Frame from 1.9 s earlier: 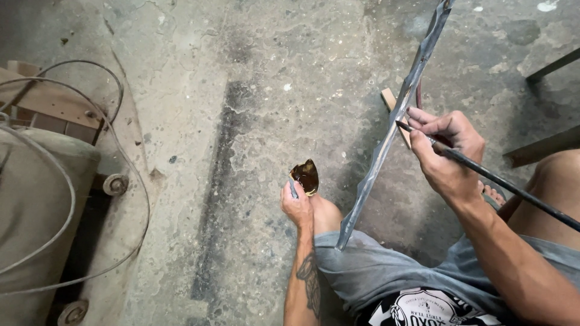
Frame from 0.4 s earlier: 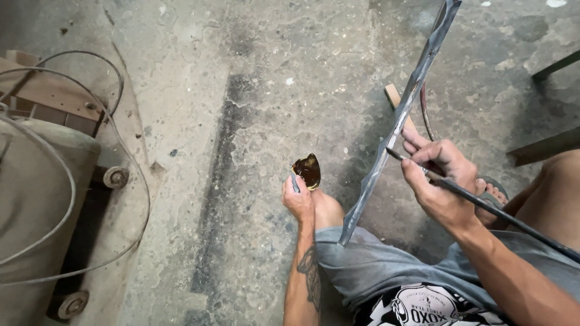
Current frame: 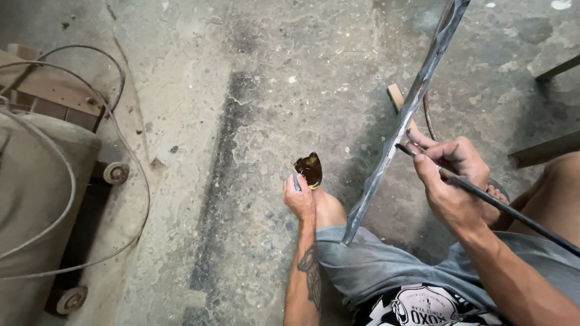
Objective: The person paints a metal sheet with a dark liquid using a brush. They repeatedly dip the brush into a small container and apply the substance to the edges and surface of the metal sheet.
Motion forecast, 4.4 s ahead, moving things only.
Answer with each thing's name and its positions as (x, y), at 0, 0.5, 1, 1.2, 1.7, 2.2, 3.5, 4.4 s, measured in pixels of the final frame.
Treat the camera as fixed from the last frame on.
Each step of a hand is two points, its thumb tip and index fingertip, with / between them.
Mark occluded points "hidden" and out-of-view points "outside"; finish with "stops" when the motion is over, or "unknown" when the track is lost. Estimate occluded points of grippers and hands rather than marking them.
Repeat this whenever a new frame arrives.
long black-handled paintbrush: (486, 197) (475, 214) (478, 220) (471, 225) (463, 246) (463, 243) (440, 284) (536, 122)
right hand: (417, 152)/(427, 161) (403, 173)/(410, 176) (411, 176)/(419, 179) (403, 182)/(411, 188) (389, 201)/(396, 209) (392, 201)/(399, 206) (376, 247)/(385, 254) (492, 126)/(502, 111)

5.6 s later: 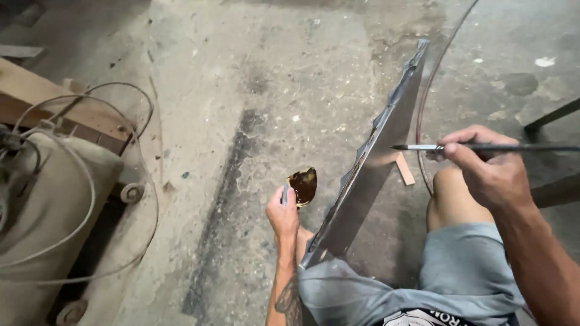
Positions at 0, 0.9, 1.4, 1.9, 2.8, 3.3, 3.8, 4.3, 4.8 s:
long black-handled paintbrush: (489, 147) (419, 181) (413, 179) (413, 186) (417, 179) (428, 151) (428, 154) (436, 150) (411, 132)
small cut container of dark liquid: (303, 187) (312, 190) (313, 192) (315, 192) (317, 191) (318, 192) (316, 192) (316, 192) (296, 181)
left hand: (289, 190)/(292, 195) (296, 195)/(295, 211) (298, 197)/(299, 211) (300, 197)/(304, 207) (301, 196)/(305, 204) (303, 197)/(303, 196) (302, 197)/(305, 200) (301, 197)/(305, 203) (279, 186)/(282, 191)
right hand: (445, 145)/(442, 144) (379, 193)/(386, 192) (382, 190)/(382, 185) (375, 195)/(381, 197) (377, 188)/(384, 190) (394, 152)/(404, 156) (391, 155)/(401, 160) (401, 150)/(411, 156) (378, 138)/(385, 133)

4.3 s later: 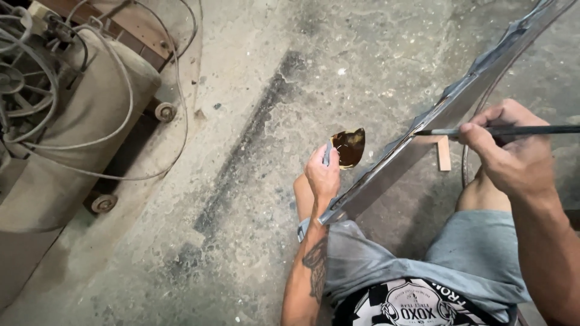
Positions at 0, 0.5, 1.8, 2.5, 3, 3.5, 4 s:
long black-handled paintbrush: (506, 130) (485, 101) (431, 68) (511, 75) (497, 83) (490, 78) (491, 76)
small cut container of dark liquid: (347, 149) (330, 131) (339, 125) (334, 127) (344, 142) stops
left hand: (331, 150)/(333, 157) (312, 132)/(313, 138) (318, 123)/(321, 119) (312, 126)/(314, 135) (324, 140)/(326, 148) (325, 143)/(327, 155) (325, 142)/(327, 154)
right hand: (463, 122)/(472, 131) (442, 101)/(453, 97) (357, 112)/(359, 110) (480, 67)/(480, 75) (448, 110)/(449, 110) (436, 109)/(435, 109) (434, 110)/(436, 114)

